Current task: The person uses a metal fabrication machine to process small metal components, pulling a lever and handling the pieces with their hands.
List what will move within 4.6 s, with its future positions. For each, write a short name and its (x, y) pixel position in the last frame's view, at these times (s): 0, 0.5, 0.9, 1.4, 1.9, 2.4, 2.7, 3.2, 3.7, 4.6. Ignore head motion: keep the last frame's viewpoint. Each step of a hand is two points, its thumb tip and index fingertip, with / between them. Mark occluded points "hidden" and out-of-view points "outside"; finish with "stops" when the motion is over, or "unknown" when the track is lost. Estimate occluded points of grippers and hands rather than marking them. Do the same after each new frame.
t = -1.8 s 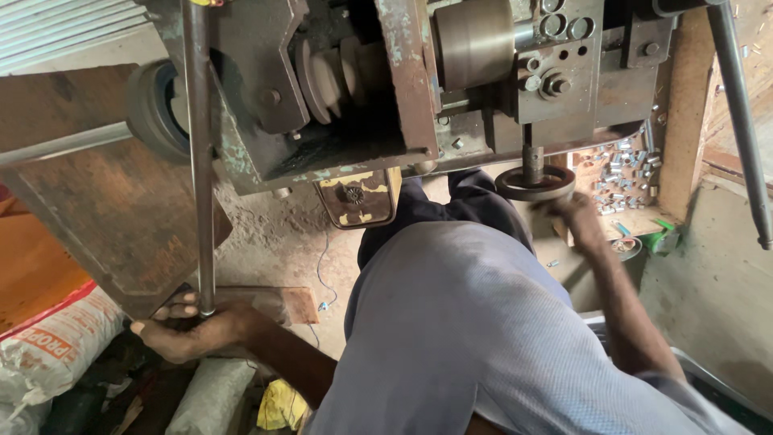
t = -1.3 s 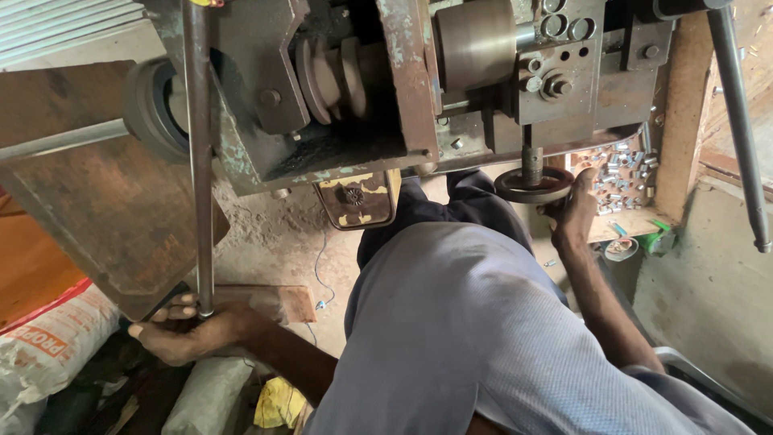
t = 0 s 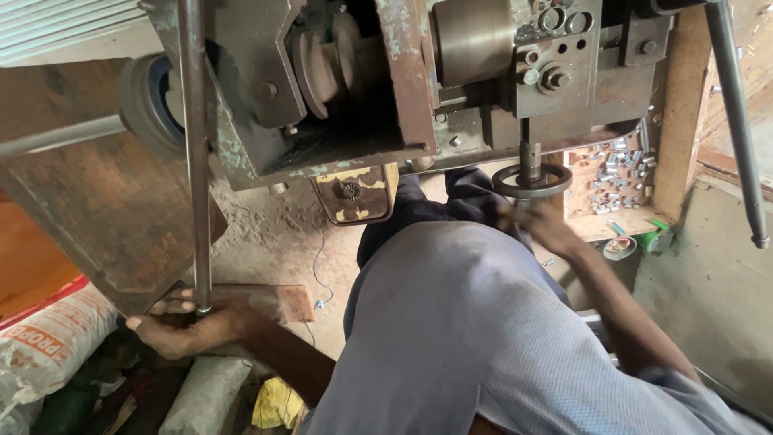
left hand: (180, 293)/(138, 320) (176, 293)/(130, 324) (177, 292)/(134, 325) (178, 291)/(130, 323) (181, 293)/(137, 323) (178, 291)/(135, 323) (197, 294)/(154, 325) (176, 295)/(130, 325) (177, 292)/(132, 322) (180, 292)/(137, 318)
right hand: (517, 203)/(511, 214) (510, 204)/(502, 205) (512, 195)/(508, 192) (604, 165)/(552, 169) (559, 177)/(530, 189) (535, 203)/(523, 211) (521, 182)/(511, 179) (537, 181)/(532, 171) (600, 165)/(552, 168) (528, 187)/(524, 184)

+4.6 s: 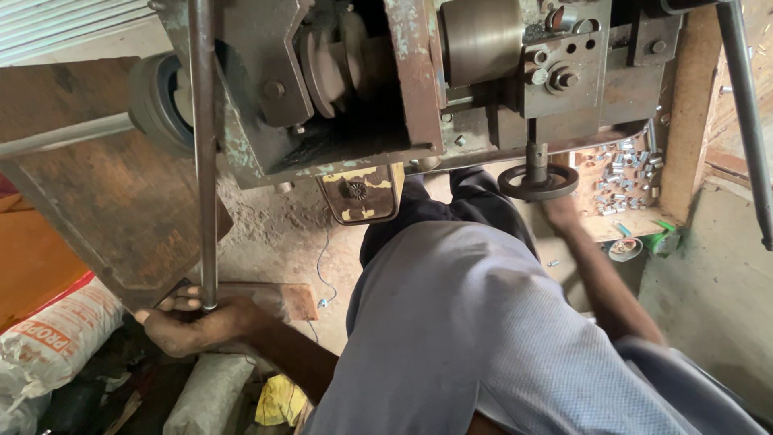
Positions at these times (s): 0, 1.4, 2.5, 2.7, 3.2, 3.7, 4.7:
right hand: (532, 187)/(528, 183) (604, 164)/(556, 168) (557, 187)/(545, 192) (510, 204)/(512, 216) (523, 203)/(514, 209) (572, 174)/(540, 185) (502, 185)/(506, 186)

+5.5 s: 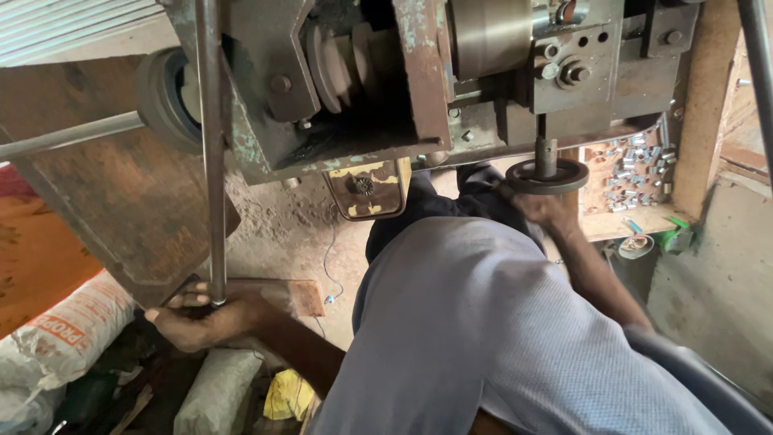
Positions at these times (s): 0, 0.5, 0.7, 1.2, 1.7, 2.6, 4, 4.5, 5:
long steel lever: (213, 143) (212, 142) (214, 143) (225, 146) (228, 148) (206, 139) stops
left hand: (191, 285)/(149, 313) (190, 289)/(149, 316) (195, 290)/(150, 318) (215, 293)/(181, 317) (220, 293)/(190, 314) (186, 284)/(141, 307) (187, 284)/(140, 304) (189, 284)/(147, 310) (186, 287)/(151, 314)
right hand: (511, 190)/(512, 189) (503, 188)/(497, 186) (506, 189)/(497, 188) (515, 183)/(513, 174) (510, 186)/(506, 179) (527, 186)/(522, 179) (599, 164)/(559, 177) (555, 201)/(541, 206) (522, 188)/(521, 189)

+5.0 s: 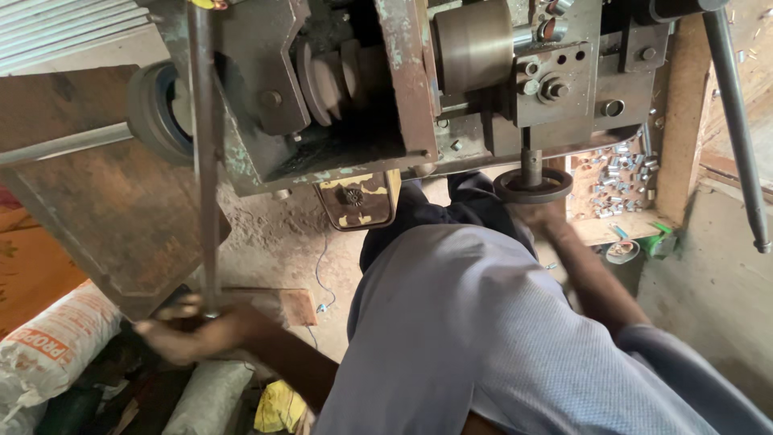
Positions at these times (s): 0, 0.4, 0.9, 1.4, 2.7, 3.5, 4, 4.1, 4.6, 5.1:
left hand: (184, 300)/(149, 328) (177, 302)/(133, 330) (179, 301)/(132, 328) (182, 300)/(136, 328) (178, 295)/(154, 311) (182, 294)/(132, 321) (182, 299)/(139, 324) (182, 299)/(139, 318) (191, 303)/(155, 327) (179, 301)/(151, 314)
right hand: (515, 196)/(514, 197) (523, 193)/(520, 185) (597, 170)/(549, 179) (591, 170)/(545, 181) (548, 199)/(537, 195) (597, 169)/(547, 178) (538, 191)/(518, 198) (508, 199)/(499, 202) (513, 195)/(506, 191) (545, 203)/(530, 194)

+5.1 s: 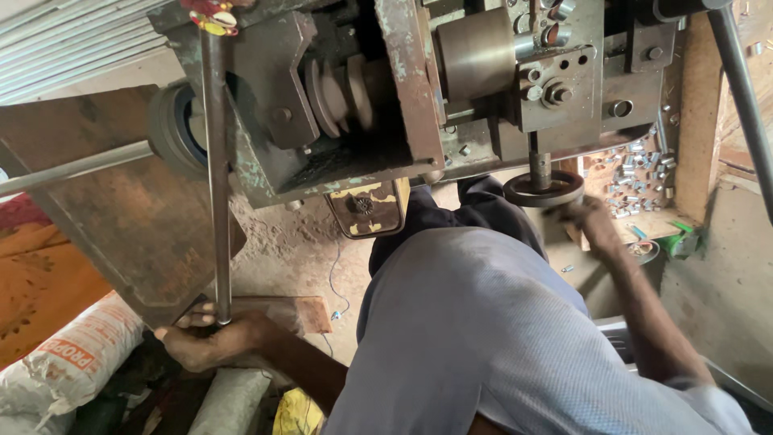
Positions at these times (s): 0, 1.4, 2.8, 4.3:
left hand: (199, 308)/(173, 321) (208, 306)/(163, 330) (205, 307)/(163, 329) (176, 320)/(191, 321)
right hand: (558, 208)/(543, 199) (523, 200)/(524, 208) (548, 200)/(537, 204) (582, 174)/(558, 175)

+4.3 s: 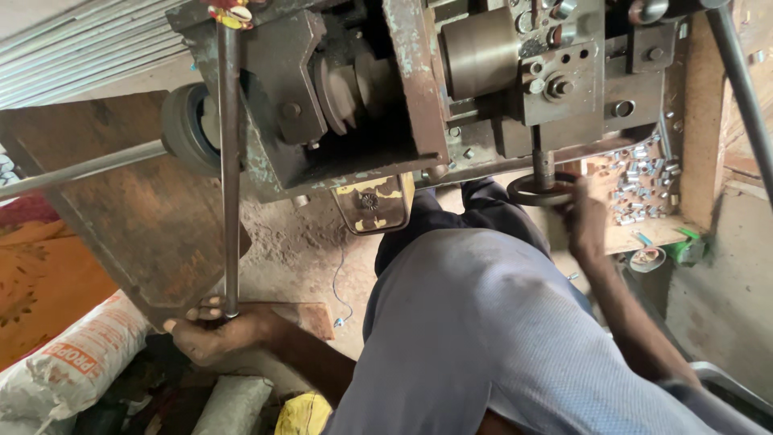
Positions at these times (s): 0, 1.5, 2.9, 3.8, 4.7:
long steel lever: (230, 167) (237, 218) (279, 216) (286, 217) (310, 232)
round metal handwheel: (546, 188) (525, 191) stops
left hand: (184, 312)/(197, 315) (217, 317)/(244, 307) (356, 294)/(324, 276) (387, 299)/(340, 268) (394, 306)/(349, 282)
right hand: (584, 183)/(559, 184) (700, 325)/(668, 236) (576, 118)/(584, 103) (568, 82)/(580, 37) (611, 31)/outside

